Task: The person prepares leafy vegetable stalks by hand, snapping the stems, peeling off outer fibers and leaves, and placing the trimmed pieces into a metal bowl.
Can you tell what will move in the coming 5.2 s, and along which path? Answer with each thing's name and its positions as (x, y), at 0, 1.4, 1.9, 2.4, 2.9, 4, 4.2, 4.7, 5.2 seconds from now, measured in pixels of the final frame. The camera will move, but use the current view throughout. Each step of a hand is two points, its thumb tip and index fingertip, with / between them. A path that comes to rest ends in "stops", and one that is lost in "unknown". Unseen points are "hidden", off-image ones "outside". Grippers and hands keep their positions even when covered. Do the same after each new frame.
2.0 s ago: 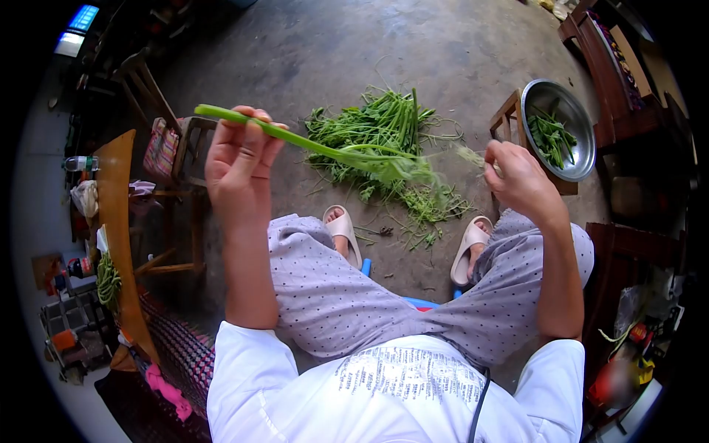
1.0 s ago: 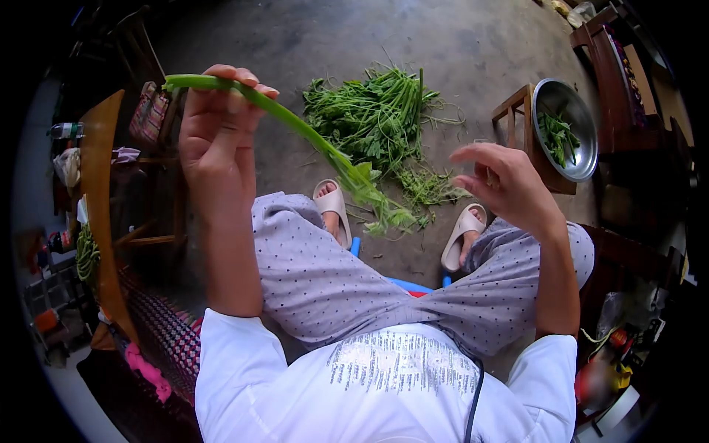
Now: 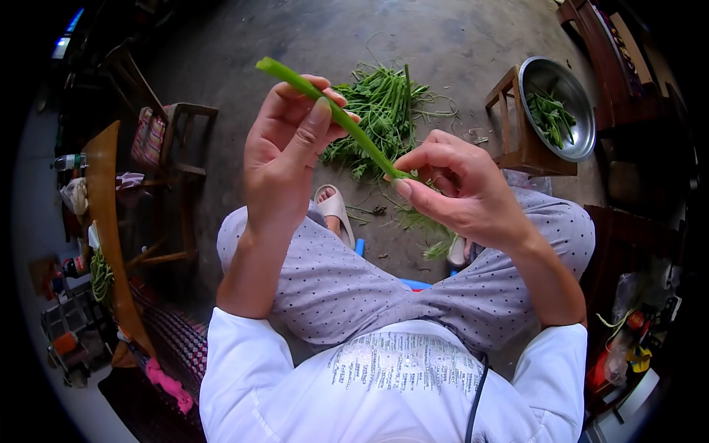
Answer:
leafy green vegetable stalk: (360, 135) (385, 132) (378, 132) (284, 104) (339, 131) (378, 138) stops
left hand: (319, 110)/(322, 83) (392, 148)/(395, 133) (379, 133)/(384, 121) (249, 96)/(256, 81) (317, 120)/(325, 108) (383, 147)/(379, 134) (383, 145)/(379, 132) (392, 149)/(385, 135) (392, 153)/(384, 132)
right hand: (402, 194)/(400, 173) (418, 162)/(424, 154) (458, 125)/(450, 131) (485, 158)/(492, 155) (425, 160)/(423, 146) (411, 168)/(410, 161) (414, 165)/(413, 159) (412, 167)/(423, 164) (417, 156)/(429, 152)

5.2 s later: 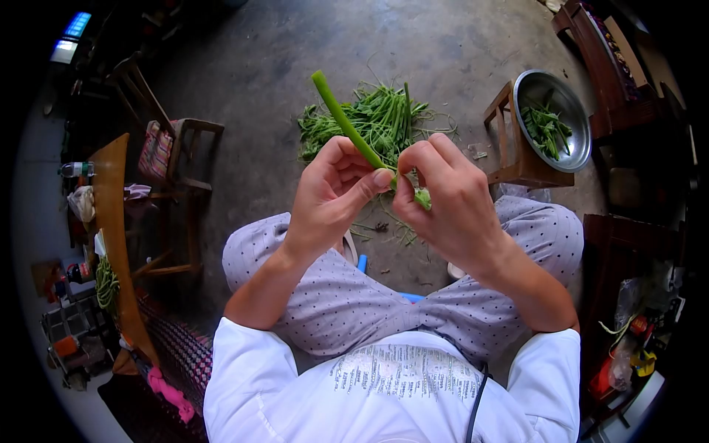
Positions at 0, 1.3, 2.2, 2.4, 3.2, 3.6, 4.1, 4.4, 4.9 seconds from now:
leafy green vegetable stalk: (374, 159) (380, 168) (383, 171) (374, 165) (234, 139) (243, 160) (268, 152) (274, 149) (267, 139)
left hand: (383, 175)/(375, 155) (388, 186)/(376, 162) (388, 185)/(379, 162) (376, 177)/(369, 154) (186, 141)/(181, 127) (181, 160)/(181, 134) (210, 152)/(214, 119) (226, 141)/(225, 122) (195, 142)/(196, 120)
right hand: (405, 177)/(416, 173) (401, 177)/(400, 166) (405, 177)/(404, 176) (414, 157)/(408, 161) (459, 173)/(463, 168) (430, 188)/(413, 157) (363, 193)/(361, 189) (384, 193)/(386, 191) (443, 204)/(427, 189)

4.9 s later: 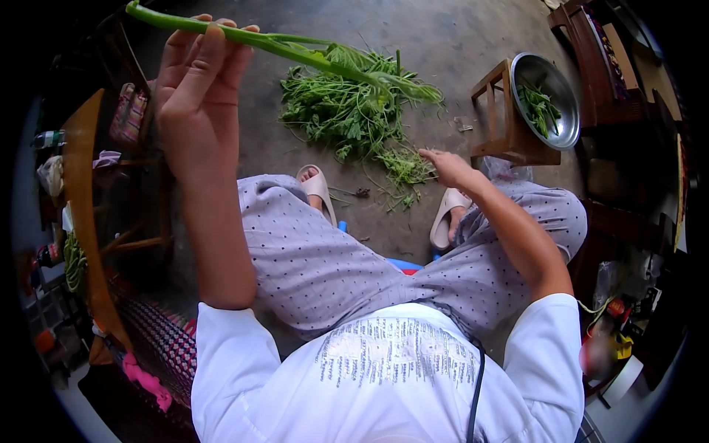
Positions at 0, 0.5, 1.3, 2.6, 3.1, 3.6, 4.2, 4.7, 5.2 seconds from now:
leafy green vegetable stalk: (286, 51) (304, 58) (388, 73) (413, 72) (414, 74) (411, 73) (404, 67) (389, 59) (397, 65)
left hand: (196, 45)/(202, 23) (230, 54)/(239, 19) (370, 51)/(371, 29) (429, 89)/(413, 57) (425, 88)/(410, 56) (423, 87)/(405, 55) (421, 81)/(399, 51) (403, 70)/(385, 41) (413, 80)/(397, 47)
right hand: (433, 169)/(418, 153) (458, 142)/(441, 130) (455, 128)/(451, 109) (451, 112)/(456, 100) (453, 107)/(459, 103) (454, 106)/(457, 99) (461, 100)/(464, 86) (522, 75)/(498, 66) (471, 108)/(468, 96)

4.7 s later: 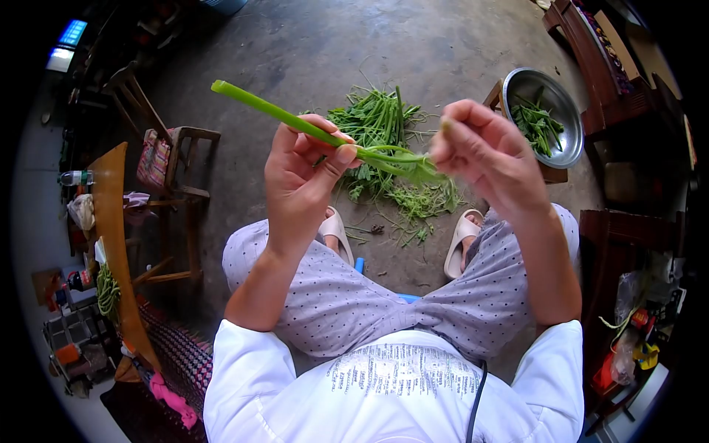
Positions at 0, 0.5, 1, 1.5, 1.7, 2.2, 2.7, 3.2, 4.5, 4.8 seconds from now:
leafy green vegetable stalk: (338, 142) (345, 146) (351, 151) (340, 149) (346, 150) (359, 157) (352, 165) (356, 164) (380, 172) (361, 168)
thin green side shoot: hidden hidden hidden hidden hidden hidden hidden hidden (447, 131) (510, 95)
left hand: (350, 150)/(334, 125) (361, 157)/(343, 130) (369, 165)/(353, 140) (349, 158)/(333, 130) (356, 162)/(341, 134) (371, 172)/(357, 144) (369, 174)/(355, 152) (368, 171)/(360, 152) (389, 191)/(394, 168) (364, 181)/(372, 170)
right hand: (461, 129)/(440, 122) (420, 170)/(415, 159) (402, 175)/(405, 168) (468, 138)/(467, 129) (433, 167)/(431, 156) (410, 180)/(405, 170) (403, 176)/(399, 167) (401, 157)/(394, 158) (499, 80)/(477, 70) (557, 74)/(536, 56)

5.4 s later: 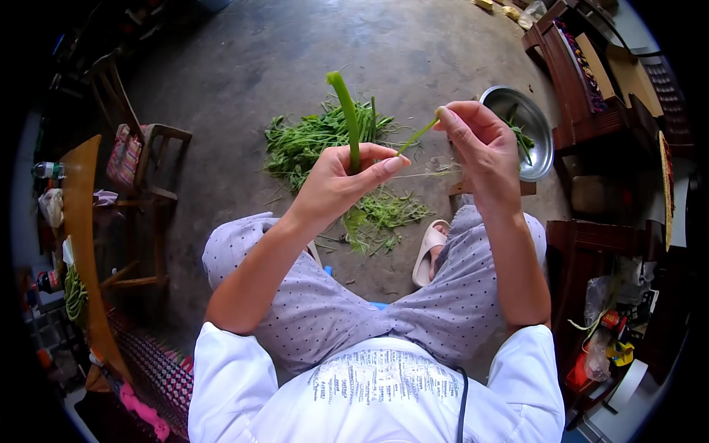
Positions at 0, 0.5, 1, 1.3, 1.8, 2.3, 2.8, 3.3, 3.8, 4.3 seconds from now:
leafy green vegetable stalk: (354, 161) (362, 156) (369, 156) (372, 150) (380, 152) (381, 147) (388, 149) (395, 158) stops
thin green side shoot: (418, 135) (415, 147) (540, 123) hidden hidden hidden hidden hidden hidden hidden
left hand: (397, 161)/(404, 158) (393, 149)/(401, 158) (394, 143)/(393, 133) (376, 110)/(394, 115) (375, 113)/(396, 112) (392, 137)/(394, 121) (398, 146)/(395, 127) (398, 148)/(400, 133) (389, 145)/(391, 128) (391, 146)/(391, 135)
right hand: (448, 107)/(441, 106) (440, 148)/(447, 140) (570, 116)/(572, 117) (544, 124)/(535, 119) (410, 185)/(413, 167) (413, 171)/(414, 159) (411, 174)/(413, 164) (418, 173)/(420, 163) (420, 181)/(417, 170) (411, 180)/(415, 169)

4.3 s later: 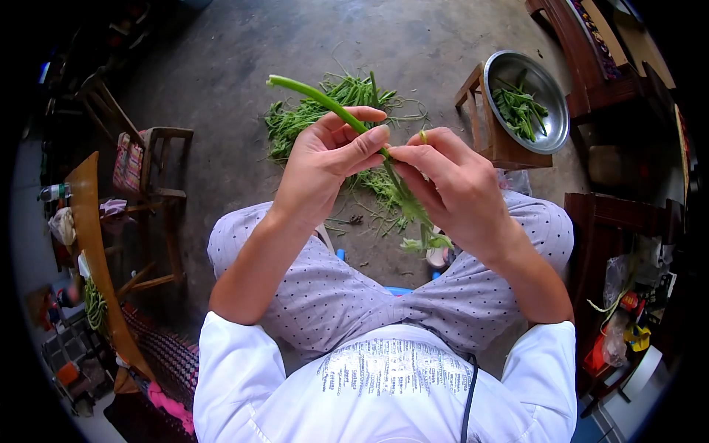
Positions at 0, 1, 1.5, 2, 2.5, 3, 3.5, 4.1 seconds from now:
leafy green vegetable stalk: (380, 148) (364, 153) (362, 151) (375, 133) (387, 141) (385, 132) (381, 122) (385, 117)
left hand: (377, 129)/(378, 115) (355, 135)/(361, 116) (357, 134)/(360, 116) (366, 141)/(361, 131) (371, 153)/(379, 136) (374, 143)/(377, 127) (368, 134)/(369, 118) (372, 130)/(374, 111)
right hand: (404, 167)/(406, 155) (428, 163)/(423, 144) (420, 153)/(411, 128) (400, 164)/(400, 153) (416, 155)/(421, 140) (410, 147)/(414, 137) (401, 136)/(405, 131) (405, 130)/(407, 121)

